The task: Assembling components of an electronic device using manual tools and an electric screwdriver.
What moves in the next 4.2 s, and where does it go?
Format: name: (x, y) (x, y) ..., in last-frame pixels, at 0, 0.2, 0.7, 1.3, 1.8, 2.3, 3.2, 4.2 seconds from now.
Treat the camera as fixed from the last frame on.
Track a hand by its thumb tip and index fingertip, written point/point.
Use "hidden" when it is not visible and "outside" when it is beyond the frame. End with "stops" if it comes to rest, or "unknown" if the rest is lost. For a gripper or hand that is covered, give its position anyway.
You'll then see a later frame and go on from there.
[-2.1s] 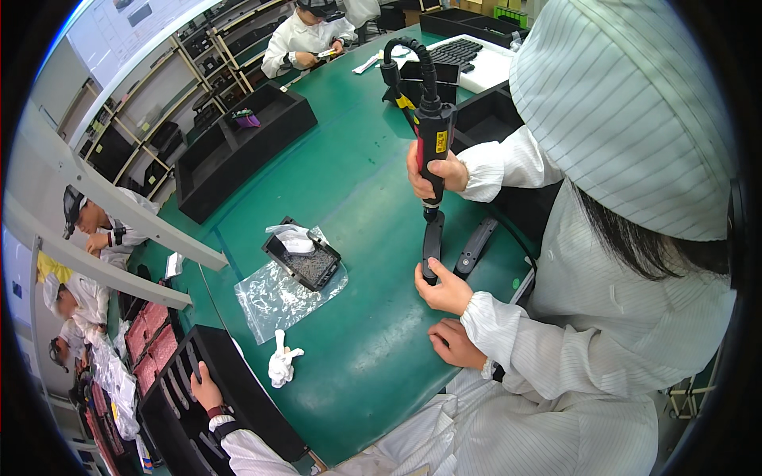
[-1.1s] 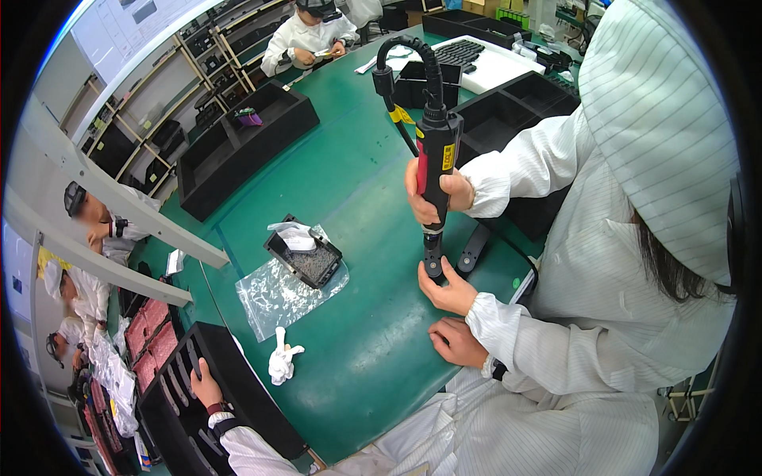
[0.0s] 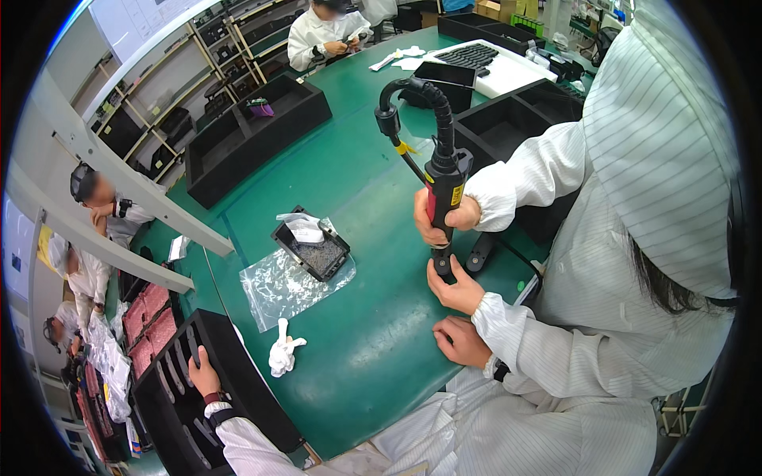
right hand: (436, 335)/(436, 329) (438, 335)/(438, 330) (440, 336)/(439, 331) (439, 333)/(439, 332) (454, 270)/(441, 266) (440, 335)/(442, 332) (439, 334)/(441, 331) unknown

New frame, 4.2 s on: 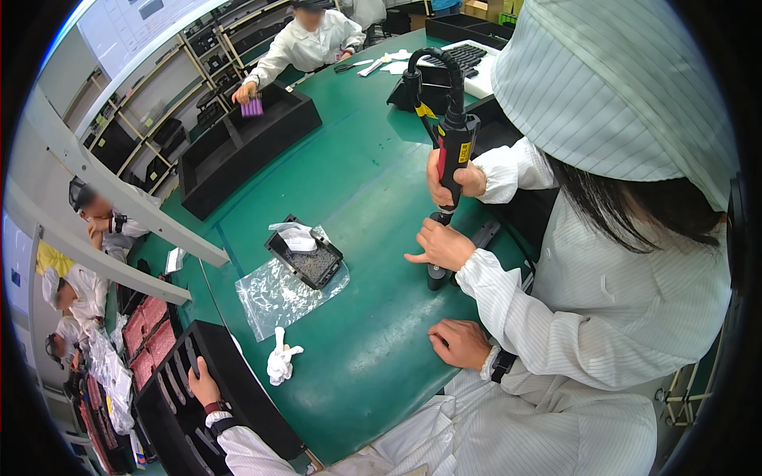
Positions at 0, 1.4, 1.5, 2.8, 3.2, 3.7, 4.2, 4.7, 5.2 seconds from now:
dark gray electronic device housing: (437, 262) (437, 262) (437, 262) (437, 262) (437, 262) (437, 262) (331, 361) (332, 356) (338, 351)
left hand: (198, 358)/(197, 362) (198, 358)/(189, 361) (197, 361)/(188, 364) (214, 367)/(202, 374) (312, 387)/(290, 374) (388, 381)/(344, 352) (375, 358)/(343, 344) (369, 349)/(334, 340) (362, 338)/(339, 329)

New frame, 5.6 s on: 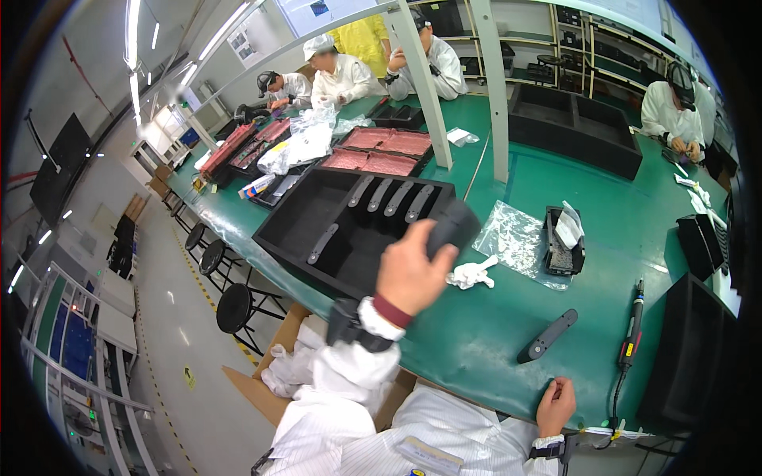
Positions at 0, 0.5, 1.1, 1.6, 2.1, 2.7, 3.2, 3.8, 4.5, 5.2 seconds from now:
dark gray electronic device housing: (450, 233) (347, 238) (340, 241) (339, 243) stops
dark gray electronic device housing: (549, 336) (549, 336) (549, 336) (549, 336) (549, 336) (549, 336) (549, 336) (532, 318) (445, 270) (395, 250)
left hand: (449, 249)/(432, 227) (353, 249)/(338, 239) (344, 254)/(329, 243) (343, 264)/(324, 248) (337, 265)/(325, 248) (357, 255)/(340, 238) (550, 344)/(540, 300) (516, 331)/(511, 309) (424, 292)/(413, 259) (379, 265)/(361, 238)

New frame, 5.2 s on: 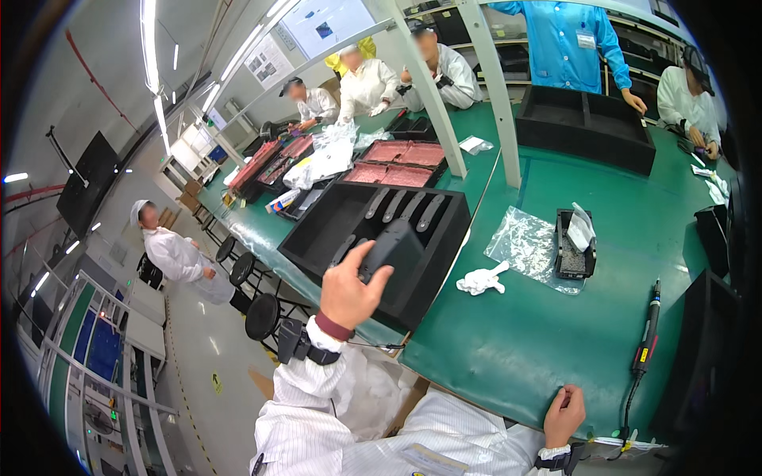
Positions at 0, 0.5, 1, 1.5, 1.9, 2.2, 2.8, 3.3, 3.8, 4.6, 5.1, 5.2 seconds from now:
dark gray electronic device housing: (392, 253) (385, 261) (381, 263) (379, 260) (382, 265) (381, 261) (375, 265) stops
dark gray electronic device housing: (430, 213) (430, 213) (430, 213) (430, 213) (430, 213) (430, 213) (430, 213) (429, 212) (443, 227) (550, 362) (537, 375) (536, 374)
left hand: (389, 269)/(372, 245) (385, 271)/(370, 262) (381, 277)/(365, 265) (380, 277)/(364, 263) (381, 282)/(366, 267) (380, 279)/(365, 265) (426, 226)/(407, 214) (432, 228)/(416, 220) (429, 249)/(419, 226) (505, 376)/(521, 364) (523, 380)/(528, 357) (523, 381)/(527, 359)
right hand: (565, 393)/(566, 392) (563, 393)/(564, 392) (564, 394)/(565, 393) (564, 393)/(565, 392) (563, 396)/(564, 395) (563, 394)/(564, 393) (562, 395)/(563, 395) (562, 394)/(563, 393) (562, 397)/(563, 397) (537, 413)/(579, 348) (573, 374)/(558, 366) (572, 372)/(553, 369)

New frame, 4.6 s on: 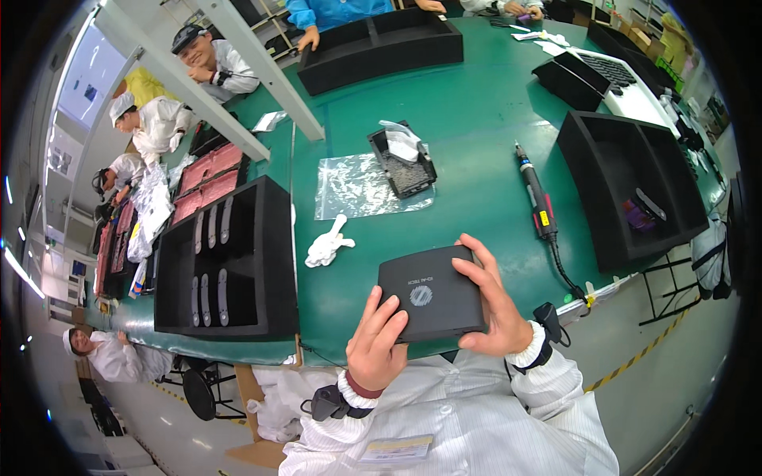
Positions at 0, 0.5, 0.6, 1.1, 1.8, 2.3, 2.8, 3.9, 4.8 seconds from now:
dark gray electronic device housing: (431, 293) (429, 309) (429, 308) (428, 300) (424, 314) (383, 291) (206, 213) (241, 205) (117, 285)
left hand: (399, 327)/(402, 312) (425, 316)/(415, 292) (427, 316)/(416, 294) (422, 316)/(406, 294) (440, 311)/(417, 279) (404, 288)/(388, 270) (225, 216)/(211, 220) (269, 212)/(255, 216) (587, 420)/(610, 369)
right hand: (455, 348)/(455, 261) (474, 280)/(455, 280) (472, 278)/(453, 283) (511, 230)/(524, 216) (486, 266)/(504, 282) (488, 272)/(503, 287) (488, 270)/(503, 284) (487, 274)/(499, 287) (509, 253)/(517, 265)

